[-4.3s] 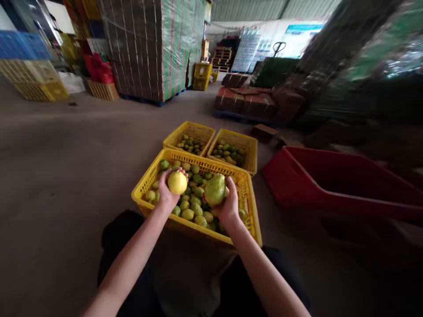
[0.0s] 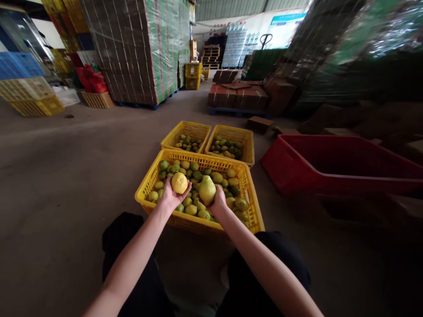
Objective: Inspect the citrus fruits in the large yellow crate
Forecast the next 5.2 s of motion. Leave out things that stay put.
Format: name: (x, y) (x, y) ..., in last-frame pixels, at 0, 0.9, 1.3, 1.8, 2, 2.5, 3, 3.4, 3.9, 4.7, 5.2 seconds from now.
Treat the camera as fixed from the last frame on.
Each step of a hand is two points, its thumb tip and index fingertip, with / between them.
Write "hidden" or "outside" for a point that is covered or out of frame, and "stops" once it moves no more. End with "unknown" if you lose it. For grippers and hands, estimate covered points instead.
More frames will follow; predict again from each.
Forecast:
round yellow lemon: (179, 183) (181, 181) (180, 179) (186, 180) (192, 181) (184, 184) (189, 182) (199, 180) (207, 184) (200, 179) (197, 175)
large yellow-green lemon: (207, 190) (211, 189) (213, 191) (214, 192) (214, 192) (215, 193) (220, 193) (233, 191) (223, 192) (222, 186) (220, 183)
left hand: (173, 176)/(182, 175) (176, 172)/(187, 174) (174, 171)/(187, 173) (182, 173)/(192, 175) (187, 173)/(196, 174) (182, 180)/(189, 178) (187, 173)/(192, 172) (197, 175)/(201, 170) (204, 173)/(210, 176) (194, 171)/(201, 172) (193, 171)/(201, 169)

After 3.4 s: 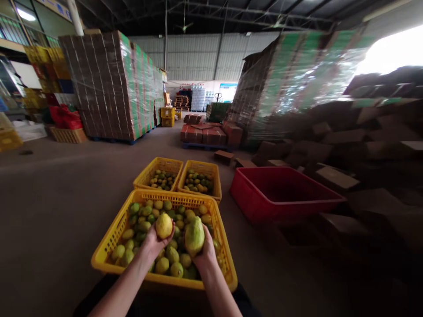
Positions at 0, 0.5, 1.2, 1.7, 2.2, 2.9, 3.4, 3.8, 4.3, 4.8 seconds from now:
round yellow lemon: (164, 226) (169, 233) (165, 225) (162, 220) (152, 217) (152, 222) (156, 217) (151, 215) (150, 217) (156, 220)
large yellow-green lemon: (194, 236) (184, 240) (184, 232) (183, 228) (179, 221) (169, 228) (174, 222) stops
left hand: (162, 220)/(167, 213) (166, 220)/(172, 222) (158, 217)/(166, 216) (158, 216)/(166, 213) (148, 204)/(153, 205) (147, 210)/(150, 211) (151, 211)/(157, 208) (143, 210)/(149, 209) (144, 212)/(149, 209) (152, 208)/(158, 208)
right hand: (198, 223)/(196, 224) (188, 224)/(187, 228) (191, 221)/(186, 220) (189, 219)/(183, 219) (185, 208)/(178, 210) (174, 215)/(171, 219) (179, 211)/(174, 213) (182, 214)/(176, 217) (178, 218)/(174, 217) unknown

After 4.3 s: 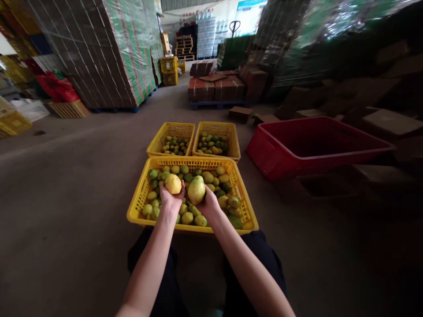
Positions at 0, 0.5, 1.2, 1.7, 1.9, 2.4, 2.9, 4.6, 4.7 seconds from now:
round yellow lemon: (173, 184) (181, 187) (180, 187) (182, 181) (180, 185) (178, 185) (180, 193) hidden hidden
large yellow-green lemon: (196, 190) (197, 189) (199, 187) (202, 188) (202, 185) (203, 186) (214, 189) (196, 222) (209, 159)
left hand: (166, 180)/(171, 177) (175, 176)/(181, 176) (173, 178)/(179, 177) (175, 176)/(186, 174) (173, 174)/(178, 172) (171, 173)/(173, 175) (175, 184)/(182, 183) (175, 208)/(173, 205) (176, 206)/(174, 203)

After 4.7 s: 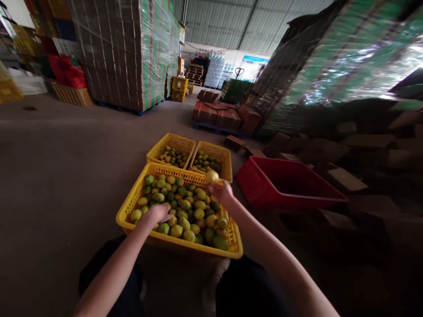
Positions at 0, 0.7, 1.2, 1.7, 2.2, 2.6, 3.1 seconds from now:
large green lemon with a scarred end: hidden hidden hidden (174, 198) (215, 193) (234, 187) (229, 185)
left hand: (172, 217)/(168, 213) (158, 211)/(155, 208) (162, 206)/(165, 195) (175, 204)/(168, 201) (170, 173)/(167, 178) (156, 207)/(151, 201) (163, 207)/(159, 200)
right hand: (224, 175)/(216, 174) (229, 195)/(228, 191) (234, 196)/(235, 192) (221, 196)/(223, 193) (218, 189)/(212, 188) (236, 186)/(234, 182) (232, 181)/(226, 180)

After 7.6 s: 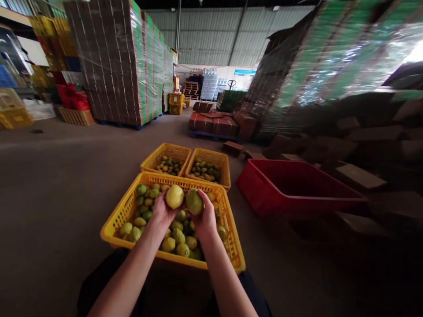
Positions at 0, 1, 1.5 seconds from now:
pale yellow lemon: (174, 196) (166, 197) (162, 200)
left hand: (171, 190)/(174, 185) (162, 190)/(167, 184) (159, 190)/(164, 185)

